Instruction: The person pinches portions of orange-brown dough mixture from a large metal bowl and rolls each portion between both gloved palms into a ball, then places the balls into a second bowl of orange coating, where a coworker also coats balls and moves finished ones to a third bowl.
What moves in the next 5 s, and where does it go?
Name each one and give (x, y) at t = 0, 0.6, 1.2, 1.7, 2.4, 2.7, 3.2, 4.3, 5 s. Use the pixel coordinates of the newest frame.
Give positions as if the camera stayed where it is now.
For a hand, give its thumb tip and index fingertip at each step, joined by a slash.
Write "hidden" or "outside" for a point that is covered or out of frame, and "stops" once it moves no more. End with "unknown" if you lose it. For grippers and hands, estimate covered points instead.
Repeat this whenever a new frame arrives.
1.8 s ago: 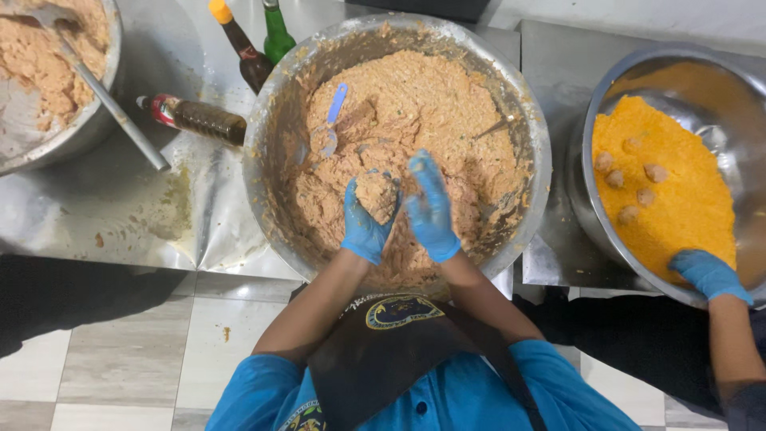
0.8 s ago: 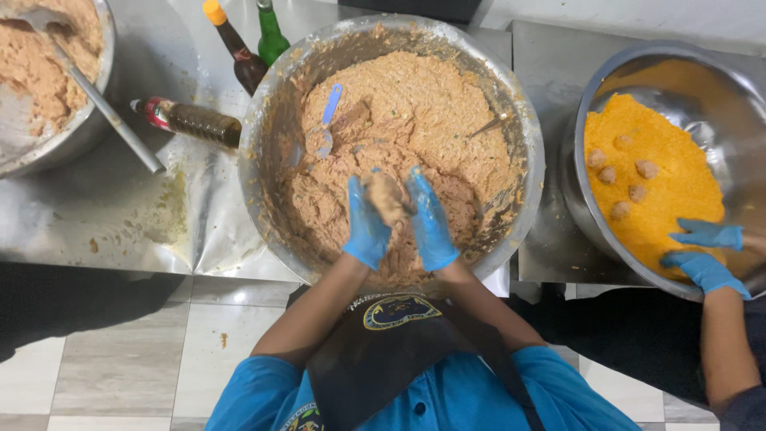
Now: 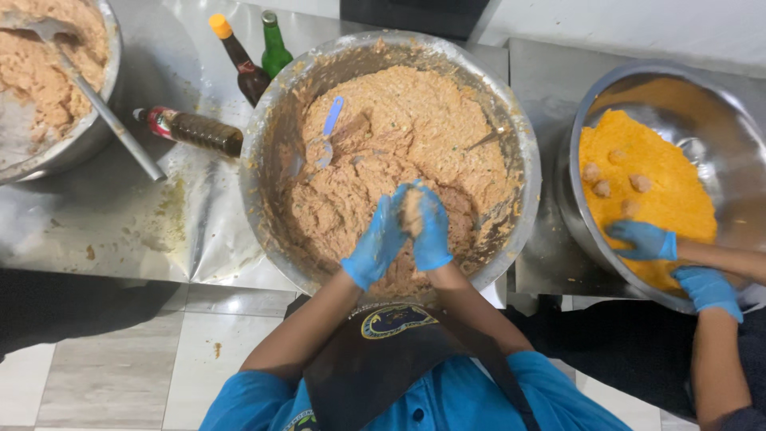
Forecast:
large lump of orange-brown dough: (412, 212) (393, 206) (386, 215) (409, 200) (408, 206) (384, 205) (404, 220) (430, 267) (433, 294)
left hand: (381, 202)/(406, 191) (360, 189)/(391, 180) (362, 196)/(388, 191) (395, 210)/(400, 191) (384, 207)/(397, 183) (361, 182)/(384, 170) (394, 205)/(403, 196) (448, 270)/(447, 258) (431, 243)/(443, 253)
right hand: (434, 193)/(414, 182) (422, 196)/(412, 178) (408, 190)/(406, 169) (426, 190)/(417, 175) (422, 195)/(414, 174) (410, 207)/(403, 174) (439, 214)/(421, 175) (539, 228)/(504, 202) (422, 226)/(388, 250)

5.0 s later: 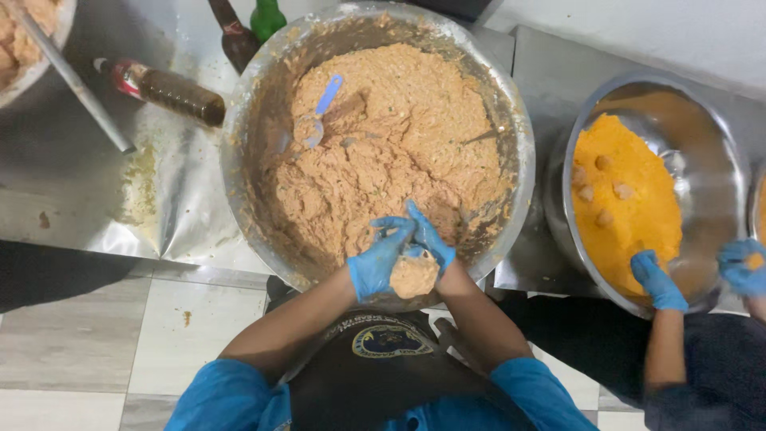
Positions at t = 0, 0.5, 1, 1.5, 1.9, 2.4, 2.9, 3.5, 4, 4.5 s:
large lump of orange-brown dough: (413, 274) (343, 236) (337, 240) (374, 231) (398, 231) (417, 243) (419, 249) (408, 248) stops
left hand: (416, 224)/(427, 234) (332, 202)/(365, 207) (333, 219)/(350, 215) (379, 220)/(383, 200) (417, 232)/(416, 217) (436, 245)/(436, 233) (441, 249)/(440, 243) (434, 263)/(424, 248) (429, 255)/(420, 244) (424, 256)/(424, 246)
right hand: (408, 205)/(371, 227) (474, 205)/(469, 193) (541, 217)/(551, 212) (575, 212)/(571, 196) (576, 202)/(556, 182) (583, 196)/(555, 178) (587, 209)/(551, 184) (506, 221)/(475, 202) (506, 222)/(471, 202) (452, 225)/(421, 211)

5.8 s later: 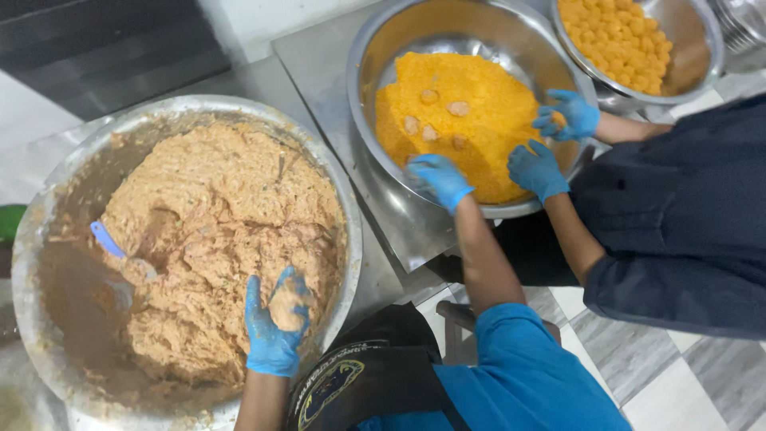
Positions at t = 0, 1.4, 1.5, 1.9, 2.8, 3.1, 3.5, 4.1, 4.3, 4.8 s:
large lump of orange-brown dough: (287, 306) (317, 278) (319, 276) (327, 274) (336, 302) (333, 314) (273, 301) (284, 305) (280, 296) (288, 287)
small dough ball: hidden hidden hidden hidden hidden hidden (415, 181) (475, 152) stops
left hand: (254, 279)/(292, 269) (329, 271)/(325, 259) (336, 268)/(330, 266) (350, 273)/(342, 262) (313, 255)/(342, 266) (293, 268)/(341, 270) (242, 290)/(263, 270) (273, 296)/(275, 277) (292, 290)/(284, 269) (313, 280)/(303, 277)
right hand: (404, 175)/(397, 172) (411, 125)/(390, 129) (414, 122)/(391, 128) (414, 138)/(390, 141) (301, 243)/(284, 274) (315, 261)/(284, 264) (396, 171)/(388, 166) (464, 113)/(478, 104) (464, 115)/(462, 108) (402, 148)/(393, 140)

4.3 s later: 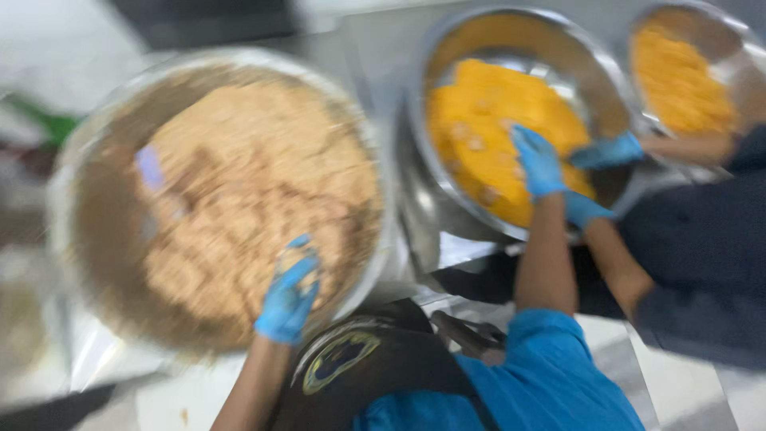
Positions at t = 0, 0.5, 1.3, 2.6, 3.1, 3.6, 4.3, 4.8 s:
large lump of orange-brown dough: (297, 266) (307, 259) (328, 266) (285, 304) (291, 281) (322, 257) (315, 252) (305, 248)
small dough ball: hidden hidden hidden (457, 119) (449, 115) (439, 110) stops
left hand: (310, 263)/(306, 240) (333, 258)/(324, 253) (348, 266)/(333, 252) (276, 289)/(278, 281) (266, 258)/(290, 256) (278, 237)/(305, 211) (276, 225)/(312, 223) (280, 229)/(309, 222)
right hand: (513, 133)/(512, 126) (448, 151)/(439, 141) (340, 235)/(324, 228) (435, 102)/(435, 104) (456, 108)/(446, 102) (344, 213)/(320, 235) (321, 243)/(297, 225) (321, 252)/(308, 234)

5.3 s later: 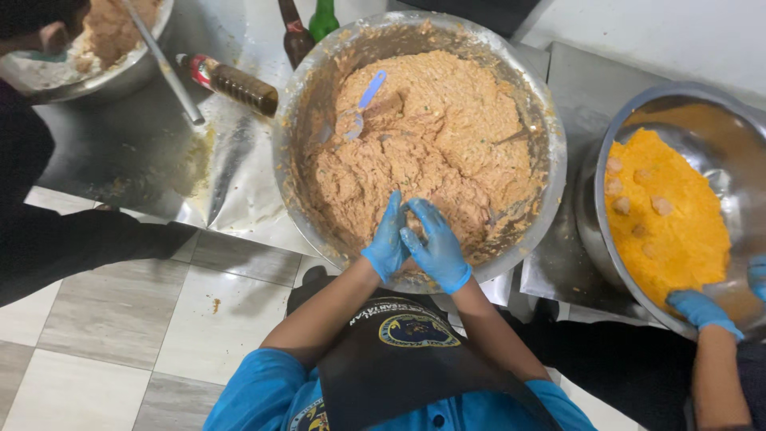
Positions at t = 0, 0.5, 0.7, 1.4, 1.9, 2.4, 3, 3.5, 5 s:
large lump of orange-brown dough: (410, 225) (411, 222) (412, 220) (413, 215) (432, 243) (436, 240) (426, 242) (420, 267) hidden
left hand: (394, 193)/(422, 203) (447, 210)/(444, 191) (446, 224)/(437, 197) (403, 181)/(419, 191) (443, 224)/(445, 220) (456, 255)/(452, 238) (449, 253)/(443, 246) (445, 241)/(442, 259) (361, 234)/(363, 223)
right hand: (406, 235)/(415, 206) (456, 201)/(433, 192) (453, 192)/(429, 185) (419, 228)/(431, 198) (477, 226)/(472, 199) (493, 235)/(477, 214) (486, 231)/(464, 214) (449, 217)/(407, 228) (611, 220)/(606, 209)

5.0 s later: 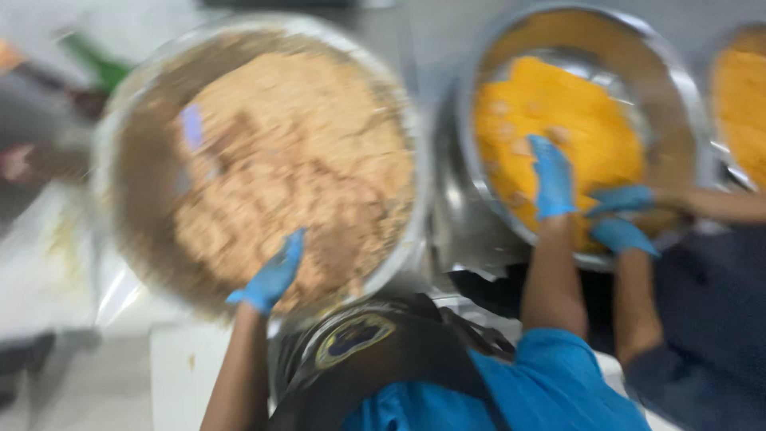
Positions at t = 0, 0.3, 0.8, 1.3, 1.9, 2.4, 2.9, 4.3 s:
left hand: (295, 247)/(298, 234) (280, 243)/(282, 226) (220, 235)/(247, 217) (205, 252)/(238, 233) (232, 249)/(262, 233) (247, 245)/(277, 233) (290, 211)/(317, 204) (309, 203)/(332, 200)
right hand: (533, 148)/(526, 137) (460, 151)/(451, 141) (290, 247)/(283, 238) (282, 256)/(288, 251) (346, 235)/(339, 226) (339, 268)/(333, 251) (342, 218)/(338, 213) (382, 220)/(379, 200)

